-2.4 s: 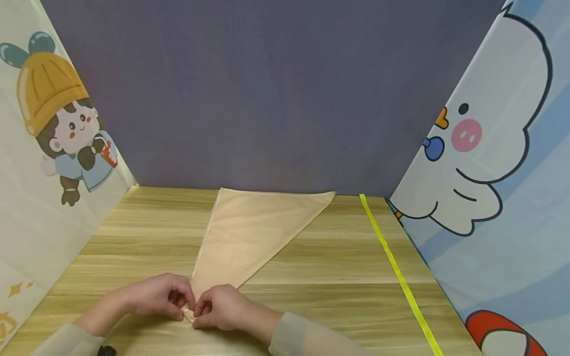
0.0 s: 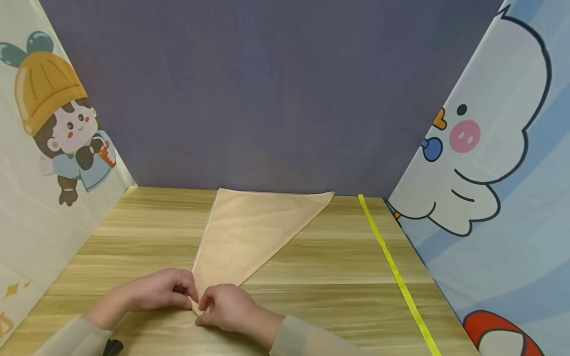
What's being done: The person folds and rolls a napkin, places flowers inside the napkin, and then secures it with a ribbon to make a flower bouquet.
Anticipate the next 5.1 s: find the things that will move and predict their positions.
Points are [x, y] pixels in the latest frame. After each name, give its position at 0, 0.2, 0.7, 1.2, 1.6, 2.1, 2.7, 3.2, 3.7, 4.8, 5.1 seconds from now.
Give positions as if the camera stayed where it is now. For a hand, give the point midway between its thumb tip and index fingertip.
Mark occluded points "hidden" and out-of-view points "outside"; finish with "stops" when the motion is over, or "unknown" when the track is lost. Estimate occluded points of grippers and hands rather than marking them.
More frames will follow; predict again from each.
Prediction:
left hand: [193, 308] [195, 305] [198, 299] [197, 300] [195, 306] [198, 307] [201, 302] [200, 299] [200, 301] [208, 294] [207, 294]
right hand: [199, 320] [201, 315] [205, 310] [206, 309] [203, 317] [206, 317] [212, 313] [216, 313] [212, 313] [215, 308] [215, 308]

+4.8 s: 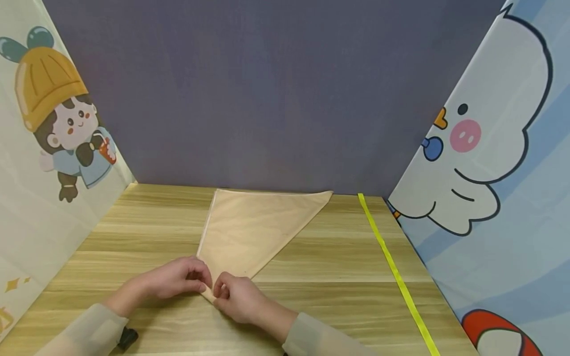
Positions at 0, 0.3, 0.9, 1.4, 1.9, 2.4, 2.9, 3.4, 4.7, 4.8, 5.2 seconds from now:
right hand: [214, 305] [214, 306] [215, 307] [214, 311] [218, 303] [219, 305] [218, 308] [220, 306] [222, 308] [223, 308] [226, 302]

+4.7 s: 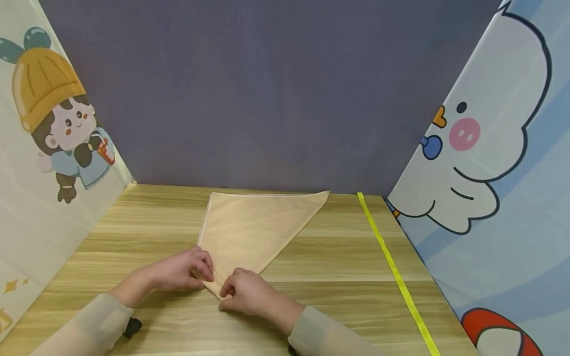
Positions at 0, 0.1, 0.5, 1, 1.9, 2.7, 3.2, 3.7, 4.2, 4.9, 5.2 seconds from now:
left hand: [208, 289] [208, 288] [211, 285] [213, 280] [212, 289] [215, 286] [211, 291] [215, 288] [217, 288] [219, 295] [221, 289]
right hand: [221, 308] [222, 308] [225, 302] [229, 298] [225, 304] [229, 299] [230, 304] [234, 302] [232, 302] [232, 310] [235, 304]

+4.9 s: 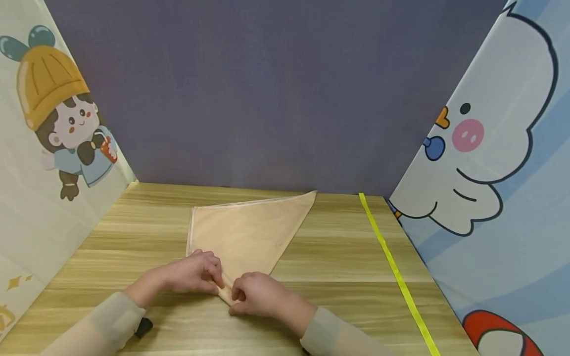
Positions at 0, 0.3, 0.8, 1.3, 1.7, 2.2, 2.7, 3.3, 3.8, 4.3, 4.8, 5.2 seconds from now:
left hand: [220, 295] [222, 288] [223, 288] [221, 289] [222, 288] [223, 288] [222, 290] [225, 283] [224, 286] [227, 280] [225, 288] [229, 293]
right hand: [233, 310] [236, 303] [237, 297] [237, 305] [242, 301] [241, 299] [242, 301] [242, 299] [245, 300] [245, 293] [246, 298] [251, 301]

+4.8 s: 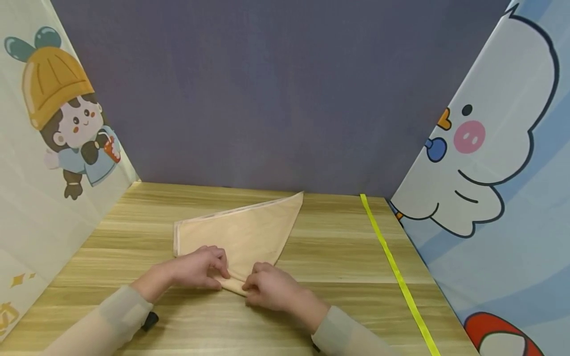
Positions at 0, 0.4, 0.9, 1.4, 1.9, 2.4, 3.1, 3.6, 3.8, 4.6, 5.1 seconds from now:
left hand: [226, 288] [229, 293] [238, 295] [238, 290] [237, 299] [238, 289] [237, 292] [238, 286] [238, 282] [239, 286] [243, 283]
right hand: [246, 298] [251, 301] [260, 300] [264, 298] [264, 302] [265, 299] [266, 300] [267, 294] [269, 290] [271, 291] [277, 289]

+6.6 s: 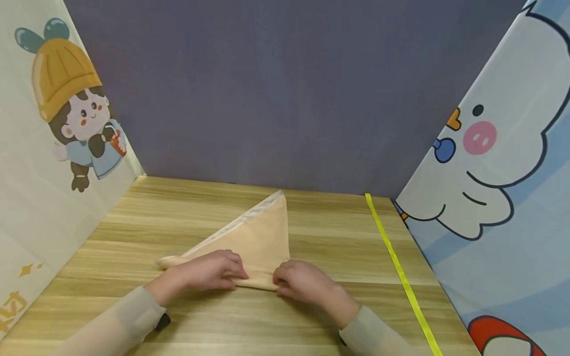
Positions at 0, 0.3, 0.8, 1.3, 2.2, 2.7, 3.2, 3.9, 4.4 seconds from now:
peach cloth napkin: [248, 248] [247, 250] [246, 248] [247, 247] [246, 246] [247, 245] [251, 245] [260, 245] [261, 245]
left hand: [243, 286] [237, 282] [235, 278] [232, 278] [232, 272] [233, 274] [236, 273] [248, 267] [249, 270]
right hand: [278, 291] [279, 290] [279, 284] [278, 279] [276, 276] [275, 274] [276, 276] [290, 270] [289, 270]

